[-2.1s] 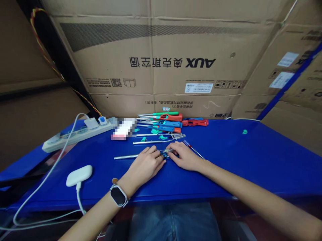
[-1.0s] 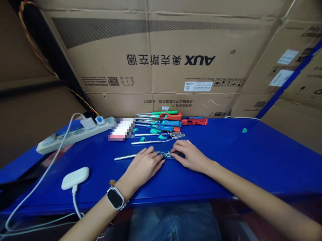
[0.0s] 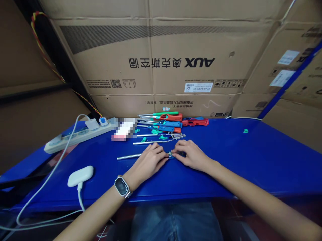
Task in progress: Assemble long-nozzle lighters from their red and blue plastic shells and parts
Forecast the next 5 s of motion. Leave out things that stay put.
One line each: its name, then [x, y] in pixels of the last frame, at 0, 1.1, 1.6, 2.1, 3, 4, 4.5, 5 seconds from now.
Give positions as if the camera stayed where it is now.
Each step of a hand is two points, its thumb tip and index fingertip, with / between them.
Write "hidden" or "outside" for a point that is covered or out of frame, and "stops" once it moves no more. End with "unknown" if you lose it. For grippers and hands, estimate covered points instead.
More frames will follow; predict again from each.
left hand: [169, 158]/[169, 159] [159, 153]/[160, 155] [159, 156]/[161, 156] [158, 155]/[161, 154] [158, 155]/[159, 155] [160, 150]/[161, 154] [160, 154]/[159, 155] [159, 154]/[159, 155]
right hand: [173, 154]/[173, 155] [166, 153]/[164, 155] [167, 152]/[165, 156] [168, 152]/[168, 154] [169, 151]/[167, 153] [171, 150]/[169, 154] [171, 159]/[167, 155] [175, 157]/[167, 153]

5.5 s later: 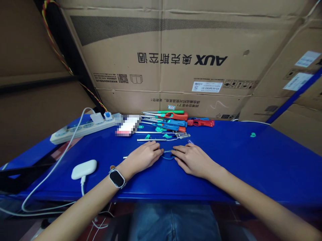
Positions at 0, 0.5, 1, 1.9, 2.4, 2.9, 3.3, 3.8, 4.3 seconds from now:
left hand: [162, 154]/[163, 153] [160, 155]/[161, 157] [159, 156]/[167, 153] [161, 156]/[166, 152] [162, 157]/[170, 151] [159, 153]/[165, 144] [155, 151]/[160, 149] stops
right hand: [176, 158]/[171, 153] [174, 160]/[171, 153] [175, 163]/[170, 152] [175, 161]/[171, 151] [175, 162]/[170, 150] [176, 162]/[172, 151] [176, 162]/[172, 150] [166, 150]/[162, 151] [166, 150]/[162, 151]

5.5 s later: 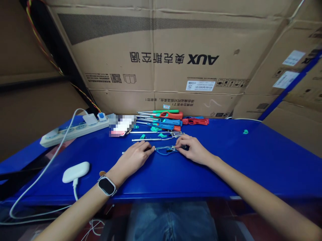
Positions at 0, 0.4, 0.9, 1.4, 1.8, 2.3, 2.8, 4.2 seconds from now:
small green plastic lighter part: [163, 135] [163, 135] [163, 135] [163, 135] [163, 134] [164, 140] [164, 140] [164, 149]
left hand: [153, 152]/[155, 149] [158, 152]/[161, 146] [170, 152]/[174, 150] [149, 135]/[152, 135] [153, 138]/[156, 136] [165, 143]/[168, 133] [163, 139]/[162, 135] [160, 146]/[164, 147]
right hand: [177, 148]/[177, 151] [181, 150]/[176, 152] [179, 151]/[174, 151] [172, 140]/[169, 140] [166, 136]/[167, 138] [165, 140]/[166, 141] [162, 143]/[162, 140] [171, 149]/[170, 151]

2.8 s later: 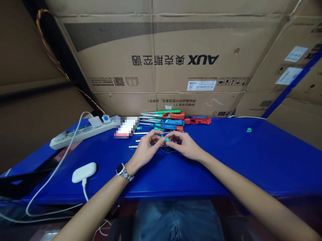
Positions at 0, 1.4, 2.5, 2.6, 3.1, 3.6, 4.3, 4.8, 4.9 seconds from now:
small green plastic lighter part: [167, 140] [167, 149] [170, 150] [172, 149] [173, 149] [172, 147] stops
left hand: [166, 139]/[164, 135] [163, 146]/[167, 147] [167, 149]/[164, 149] [167, 149]/[164, 150] [166, 153]/[167, 155] [167, 152]/[167, 154] [168, 152]/[167, 154] [165, 152]/[165, 151] [165, 152]/[165, 150]
right hand: [165, 143]/[164, 140] [174, 149]/[173, 151] [172, 149]/[173, 148] [169, 150]/[171, 147] [172, 149]/[170, 150] [171, 147]/[171, 149] [172, 148]/[171, 150] [173, 146]/[171, 147] [173, 146]/[171, 147]

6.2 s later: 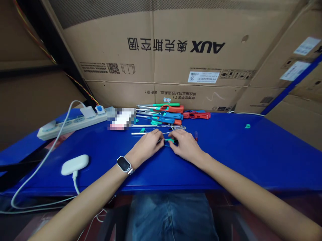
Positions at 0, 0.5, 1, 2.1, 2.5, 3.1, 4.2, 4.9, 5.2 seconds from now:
left hand: [163, 140]/[162, 142] [162, 141]/[163, 139] [167, 145]/[165, 148] stops

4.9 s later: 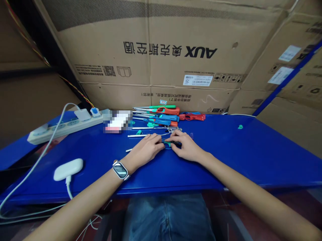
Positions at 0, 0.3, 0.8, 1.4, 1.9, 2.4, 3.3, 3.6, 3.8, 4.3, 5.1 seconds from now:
left hand: [164, 148]/[163, 149] [163, 148]/[162, 150] [163, 148]/[162, 150] [163, 148]/[163, 149] [163, 148]/[164, 149] [161, 145]/[164, 135] [163, 144]/[163, 145] [162, 144]/[162, 147] [163, 145]/[163, 148] [163, 147]/[163, 147] [158, 147]/[165, 143]

